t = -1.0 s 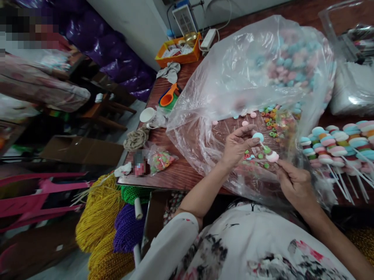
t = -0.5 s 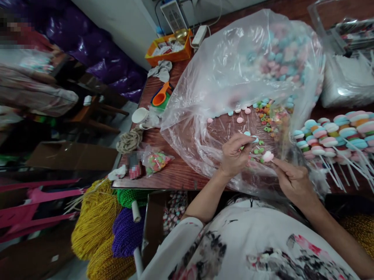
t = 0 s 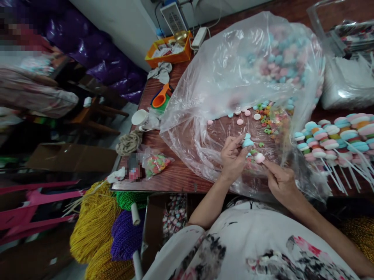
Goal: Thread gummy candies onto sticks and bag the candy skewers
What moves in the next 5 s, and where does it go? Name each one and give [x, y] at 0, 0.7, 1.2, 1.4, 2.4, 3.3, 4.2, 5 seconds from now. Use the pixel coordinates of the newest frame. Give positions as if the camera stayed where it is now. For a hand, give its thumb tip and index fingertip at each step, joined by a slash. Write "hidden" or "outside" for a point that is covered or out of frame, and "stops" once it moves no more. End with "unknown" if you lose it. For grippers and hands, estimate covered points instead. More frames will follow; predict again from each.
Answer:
white candy skewer stick with pink marshmallow: [259, 158] [265, 156] [280, 148] [275, 149] [266, 157] [269, 153] [270, 153] [268, 167]
blue marshmallow: [248, 143] [264, 148] [275, 140] [269, 141] [258, 151] [262, 146] [263, 146] [261, 159]
yellow gummy ring: hidden hidden hidden [263, 111] [249, 147] [259, 143] [259, 143] [257, 156]
left hand: [251, 148]/[246, 136] [260, 153]/[263, 147] [264, 115]/[269, 115] [256, 119]/[263, 118] [252, 149]/[251, 144] [245, 124]/[246, 125] unknown
right hand: [266, 170]/[257, 163] [267, 165]/[260, 165] [280, 157]/[275, 157] [279, 157]/[275, 157] [274, 168]/[266, 163] [273, 160]/[268, 159] [274, 161]/[269, 159] [275, 177]/[270, 179]

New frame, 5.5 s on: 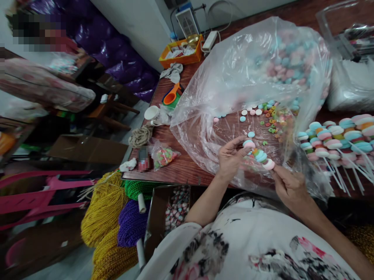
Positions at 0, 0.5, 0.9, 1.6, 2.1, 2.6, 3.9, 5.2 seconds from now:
white candy skewer stick with pink marshmallow: [268, 164] [266, 165] [263, 159] [261, 159] outside hidden hidden hidden
large clear plastic bag of marshmallows: [253, 103] [253, 103] [253, 103] [253, 103] [253, 103] [253, 103] [230, 99] [238, 97]
left hand: [252, 150]/[246, 137] [250, 155]/[256, 150] [249, 151]/[248, 142] [249, 149]/[253, 144] [233, 154]/[233, 143] [211, 177]/[213, 165] [204, 139]/[208, 135] unknown
right hand: [274, 173]/[268, 174] [270, 175]/[265, 177] [270, 170]/[265, 175] [268, 170]/[262, 174] outside unknown

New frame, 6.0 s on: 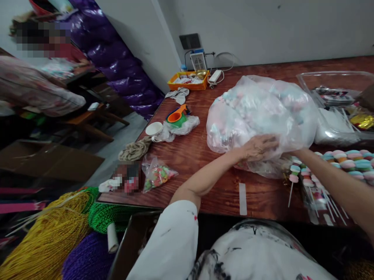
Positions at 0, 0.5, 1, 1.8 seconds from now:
large clear plastic bag of marshmallows: [259, 122] [261, 120] [256, 116] [252, 117]

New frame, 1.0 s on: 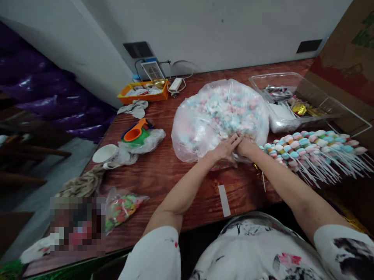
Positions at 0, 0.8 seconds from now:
left hand: [237, 158]/[240, 136] [222, 140]/[220, 140]
right hand: [235, 147]/[230, 139] [319, 141]/[307, 128]

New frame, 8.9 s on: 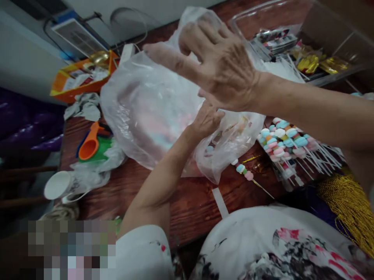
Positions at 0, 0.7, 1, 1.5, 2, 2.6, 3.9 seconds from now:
large clear plastic bag of marshmallows: [181, 105] [198, 105] [189, 104] [199, 110] stops
stack of printed clear candy sleeves: [285, 167] [285, 167] [285, 167] [285, 167] [284, 164] [293, 168] [200, 193]
left hand: [225, 117]/[225, 116] [202, 144]/[209, 138] [200, 129]/[201, 127] [274, 188]/[276, 171] [299, 177]/[283, 159] [303, 159]/[295, 158] [216, 196]/[205, 189]
right hand: [201, 96]/[210, 111] [247, 131]/[247, 136] [282, 164]/[271, 157] [291, 174]/[280, 156] [302, 166]/[294, 153] [303, 164]/[295, 153] [293, 192]/[287, 178]

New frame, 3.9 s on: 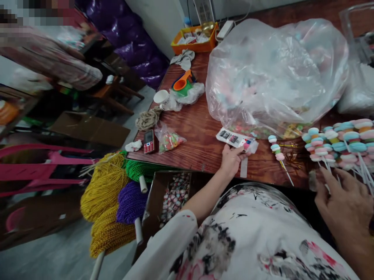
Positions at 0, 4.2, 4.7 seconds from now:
stack of printed clear candy sleeves: [237, 141] [249, 145] [249, 145]
white paper cup: [162, 98] [178, 107] [188, 114]
left hand: [248, 147]/[239, 142] [176, 118]/[177, 125] [186, 123]/[186, 129]

